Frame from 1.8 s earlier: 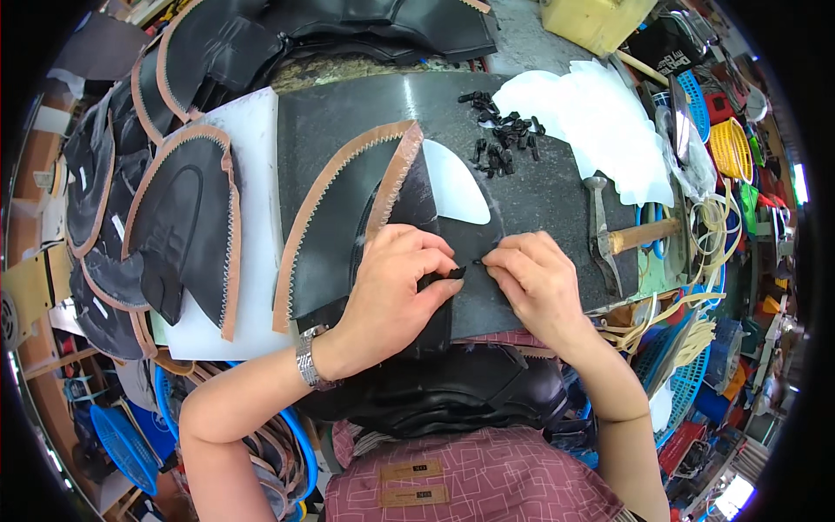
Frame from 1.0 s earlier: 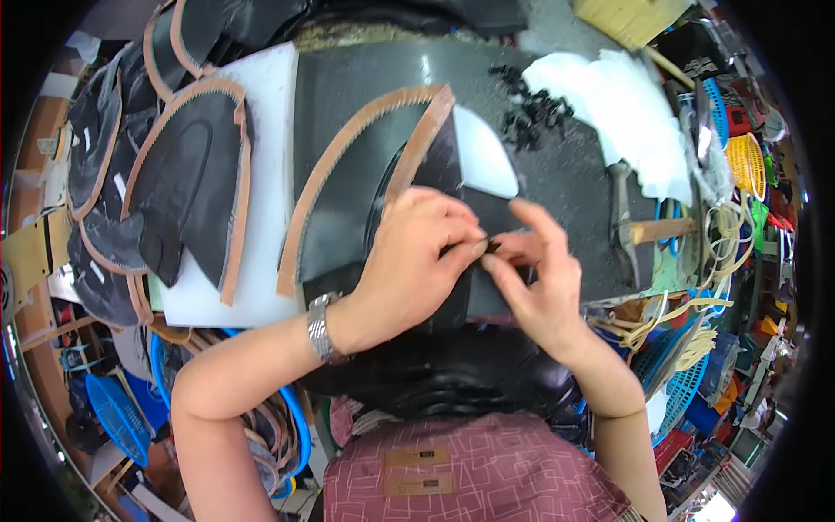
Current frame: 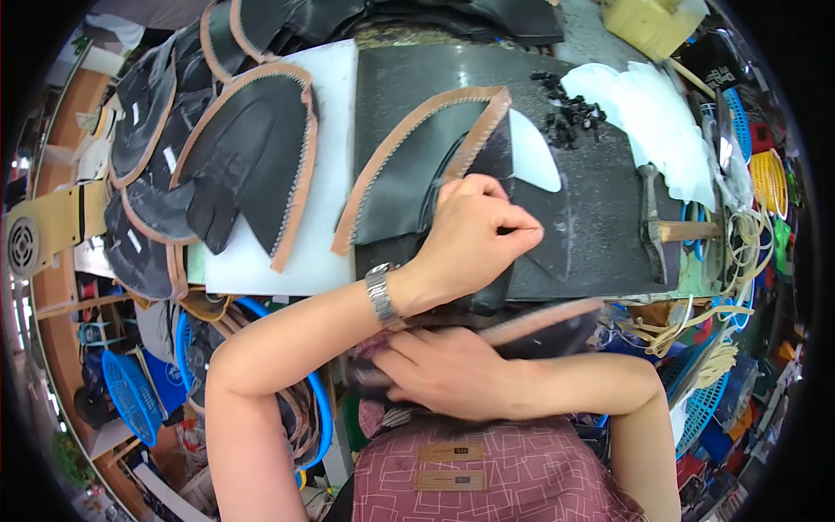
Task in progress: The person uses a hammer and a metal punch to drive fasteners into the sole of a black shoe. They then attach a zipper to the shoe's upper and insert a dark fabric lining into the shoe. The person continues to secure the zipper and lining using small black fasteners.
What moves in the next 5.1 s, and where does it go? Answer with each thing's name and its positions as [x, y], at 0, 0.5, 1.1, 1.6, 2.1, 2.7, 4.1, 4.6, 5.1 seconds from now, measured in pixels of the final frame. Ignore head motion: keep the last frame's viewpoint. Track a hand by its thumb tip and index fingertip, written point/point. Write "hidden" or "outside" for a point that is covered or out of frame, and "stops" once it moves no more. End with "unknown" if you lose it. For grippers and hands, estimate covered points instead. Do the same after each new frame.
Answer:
black leather shoe upper with tan trim: [470, 176] [488, 183] [487, 181] [485, 179] [488, 179] [490, 178] [496, 182] [496, 175] [503, 182]
left hand: [532, 237]/[531, 228] [517, 220]/[520, 220] [518, 222]/[517, 220] [515, 225]/[516, 222] [513, 220]/[513, 219] [512, 212]/[511, 217] [519, 250]/[518, 247] [530, 260]/[529, 258] [517, 245]/[524, 248]
right hand: [404, 387]/[392, 361] [582, 281]/[603, 260] [575, 274]/[596, 253] [575, 273]/[597, 252] [574, 272]/[598, 252] [573, 274]/[597, 254] [541, 227]/[547, 213] [545, 221]/[551, 202] [551, 235]/[552, 225]

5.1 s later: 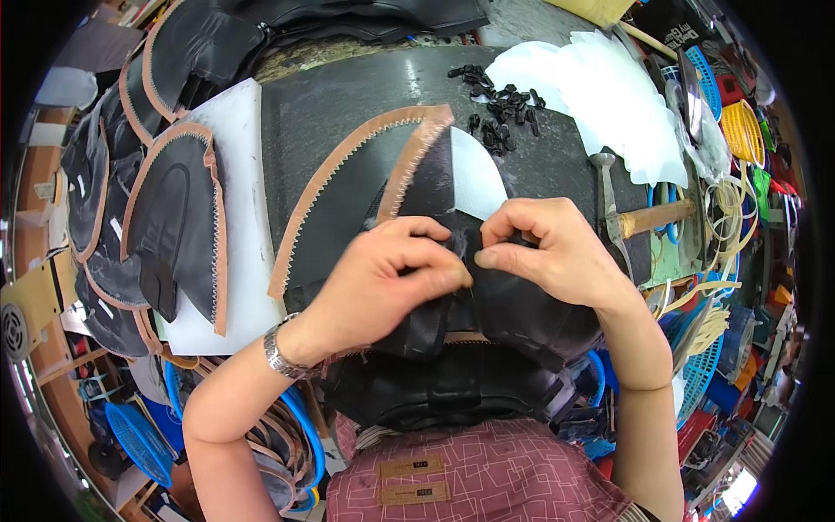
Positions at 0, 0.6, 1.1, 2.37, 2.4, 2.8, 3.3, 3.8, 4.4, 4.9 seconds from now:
left hand: [450, 277]/[459, 278] [447, 244]/[452, 250] [449, 247]/[451, 252] [452, 260]/[446, 259] [452, 260]/[448, 258] [454, 260]/[450, 254] [452, 261]/[447, 255] [453, 258]/[441, 257] stops
right hand: [488, 262]/[490, 247] [484, 287]/[485, 276] [488, 284]/[491, 272] [479, 297]/[475, 280] [479, 296]/[474, 278] [475, 297]/[470, 278] [472, 300]/[464, 279] [469, 316]/[463, 304] [474, 294]/[464, 276] [471, 294]/[460, 275]

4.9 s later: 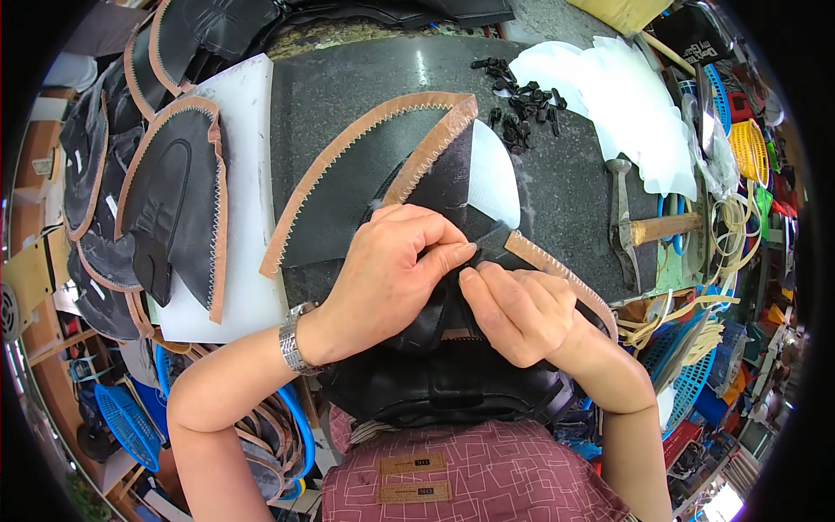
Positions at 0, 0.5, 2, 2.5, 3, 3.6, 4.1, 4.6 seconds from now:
black leather shoe upper with tan trim: [441, 197] [434, 180] [408, 172] [428, 195] [425, 202] [425, 193] [432, 193] [436, 199]
small black zipper slider: hidden hidden hidden [450, 264] [469, 270] [474, 260] stops
left hand: [462, 252]/[452, 249] [461, 226]/[449, 229] [457, 244]/[425, 235] [430, 242]/[422, 219] [466, 247]/[450, 233] [472, 238]/[461, 235] [473, 236]/[459, 241] [474, 248]/[461, 255]
right hand: [483, 292]/[474, 272] [465, 351]/[454, 338] [463, 279]/[463, 263] [466, 284]/[465, 268] [480, 279]/[478, 272] [484, 270]/[486, 267] stops

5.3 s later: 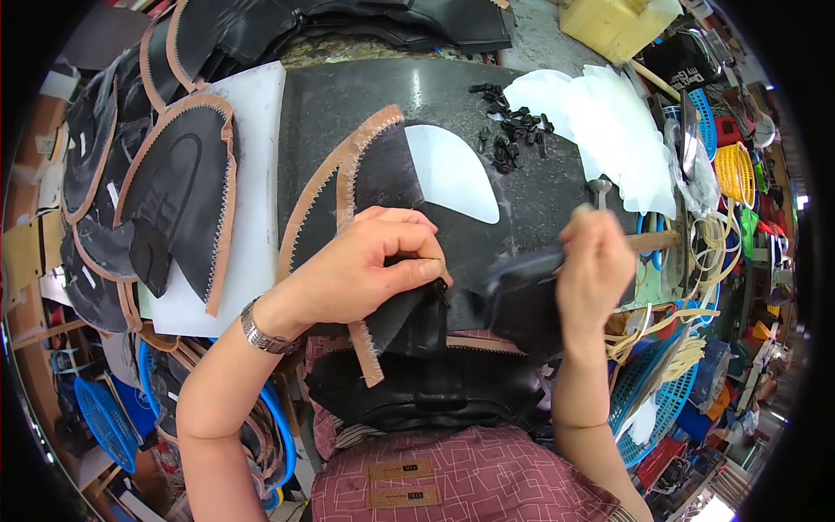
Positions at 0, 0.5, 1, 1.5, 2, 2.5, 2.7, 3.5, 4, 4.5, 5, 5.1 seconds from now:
black leather shoe upper with tan trim: [417, 209] [439, 210] [436, 214] [439, 209] [439, 210] [436, 211] [433, 209] [425, 206] stops
small black zipper slider: [442, 295] [450, 290] [458, 285] [465, 281] [471, 285] hidden hidden hidden hidden hidden hidden hidden
left hand: [436, 275]/[434, 284] [480, 302]/[478, 303] [472, 279]/[473, 282] [464, 251]/[463, 259] [471, 266]/[463, 268] [464, 279]/[450, 271] [458, 267]/[446, 265] [460, 252]/[442, 262] [455, 260]/[435, 265] [447, 254]/[434, 258] [444, 262]/[430, 262] [446, 265]/[428, 263]
right hand: [573, 210]/[562, 224] [498, 236]/[525, 213] [511, 265]/[516, 252] [496, 300]/[500, 291] [492, 292]/[503, 283] [486, 288]/[493, 275] [482, 283]/[487, 263] [468, 297]/[471, 282] [466, 293]/[470, 280] [468, 293]/[462, 266] [470, 282]/[470, 267] [469, 280]/[472, 268]

